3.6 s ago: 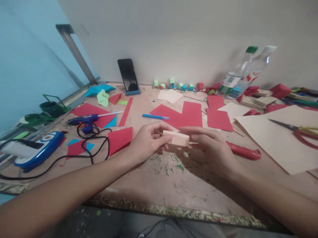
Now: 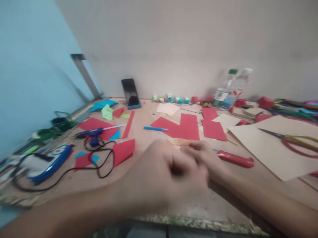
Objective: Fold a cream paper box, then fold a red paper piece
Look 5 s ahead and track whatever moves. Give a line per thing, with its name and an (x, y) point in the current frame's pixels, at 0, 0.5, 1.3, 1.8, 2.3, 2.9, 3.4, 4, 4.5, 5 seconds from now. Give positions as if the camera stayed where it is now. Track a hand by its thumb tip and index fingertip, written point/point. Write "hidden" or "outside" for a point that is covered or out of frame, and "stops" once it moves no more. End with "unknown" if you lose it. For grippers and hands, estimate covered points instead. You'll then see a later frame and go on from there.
folded cream paper: (179, 143) (179, 148) (178, 150) (176, 150) (175, 151) (175, 151) (173, 149) stops
left hand: (175, 136)/(168, 143) (173, 139)/(164, 148) (173, 149)/(171, 141) (171, 144)/(169, 142) (169, 145)/(173, 145) (171, 146)/(169, 149) (166, 135)/(162, 135) (168, 135)/(165, 132) (168, 135)/(168, 138) (169, 135)/(169, 139)

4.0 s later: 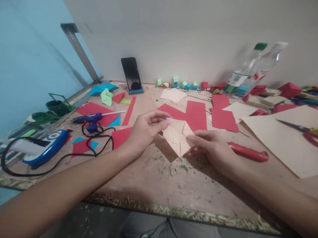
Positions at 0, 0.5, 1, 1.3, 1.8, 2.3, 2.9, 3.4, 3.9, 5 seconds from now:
folded cream paper: (178, 137) (178, 137) (177, 137) (178, 138) (180, 141) (178, 142) (177, 144) (176, 139) (174, 131) (178, 128)
left hand: (172, 122)/(170, 119) (173, 122)/(173, 126) (174, 122)/(173, 126) (175, 124)/(173, 121) (178, 133)/(176, 138) (182, 134)/(179, 135) (182, 136)/(177, 138) (178, 132)/(173, 130) (175, 130)/(167, 126) (173, 126)/(173, 120)
right hand: (185, 137)/(184, 144) (184, 137)/(183, 143) (183, 138)/(182, 144) (184, 137)/(182, 142) (184, 138)/(180, 132) (188, 136)/(184, 136) (185, 141)/(185, 144) (189, 136)/(188, 137) (182, 141)/(176, 140) (196, 135)/(200, 139)

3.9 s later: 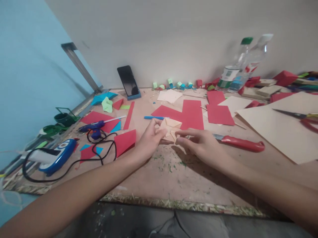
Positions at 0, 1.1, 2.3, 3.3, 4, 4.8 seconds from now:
folded cream paper: (170, 130) (173, 126) (177, 135) (177, 138) (177, 142) (176, 140)
left hand: (171, 128)/(163, 126) (168, 126)/(168, 120) (173, 130)/(171, 123) (172, 133)/(169, 129) (177, 136)/(178, 133) (174, 136)/(174, 131)
right hand: (178, 139)/(173, 138) (190, 131)/(194, 135) (186, 130)/(186, 136) (182, 135)/(180, 133) (181, 137)/(175, 134) (178, 136)/(178, 141)

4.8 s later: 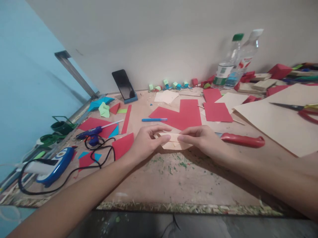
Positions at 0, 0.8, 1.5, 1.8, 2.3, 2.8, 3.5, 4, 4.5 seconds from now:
folded cream paper: (174, 141) (172, 143) (174, 148) (169, 140) (166, 133) (168, 135) (176, 134) (173, 140) (172, 141)
left hand: (171, 137)/(171, 132) (171, 134)/(167, 136) (173, 136)/(172, 143) (165, 125)/(164, 130) (157, 117)/(154, 126) (160, 120)/(157, 127) (179, 140)/(175, 143) (172, 135)/(172, 137) (170, 135)/(171, 136)
right hand: (176, 137)/(176, 142) (176, 141)/(177, 144) (175, 142)/(178, 151) (176, 139)/(178, 147) (175, 136)/(180, 143) (179, 138)/(183, 142) (178, 135)/(177, 135) (179, 127)/(178, 133) (176, 147)/(180, 145)

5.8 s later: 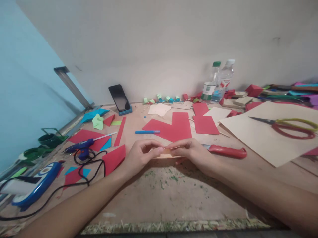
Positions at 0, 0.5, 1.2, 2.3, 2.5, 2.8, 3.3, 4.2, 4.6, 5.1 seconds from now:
folded cream paper: (166, 153) (165, 152) (165, 150) (167, 151) (166, 146) (167, 143) (167, 145) (163, 144) (167, 149) (166, 148)
left hand: (164, 149)/(165, 151) (165, 152)/(165, 148) (164, 148)/(159, 153) (161, 147)/(160, 151) (163, 144)/(159, 142) (165, 145)/(158, 147) (163, 147)/(156, 150) (164, 148)/(157, 153) (163, 151)/(159, 153) (157, 144)/(153, 147)
right hand: (169, 153)/(165, 151) (166, 150)/(165, 152) (166, 149)/(172, 153) (168, 153)/(171, 158) (169, 145)/(172, 152) (170, 143)/(171, 149) (177, 141)/(172, 135) (174, 146)/(166, 144) (171, 146)/(166, 145) (171, 145)/(173, 144)

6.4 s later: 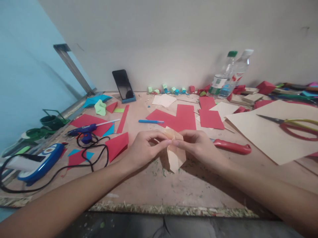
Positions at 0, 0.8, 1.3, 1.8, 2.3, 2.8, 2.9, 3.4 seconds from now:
folded cream paper: (175, 151) (179, 154) (175, 154) (176, 158) (173, 158) (176, 154) (177, 153) (176, 155)
left hand: (172, 141)/(171, 145) (172, 139)/(168, 139) (172, 144)/(171, 147) (173, 147)/(171, 153) (170, 143)/(170, 147) (171, 144)/(173, 142) (172, 146)/(173, 141) (173, 145)/(169, 143)
right hand: (170, 142)/(174, 145) (171, 141)/(172, 143) (172, 145)/(172, 148) (176, 147)/(174, 150) (171, 146)/(178, 154) (172, 142)/(173, 145) (172, 141)/(174, 145) (171, 145)/(172, 148)

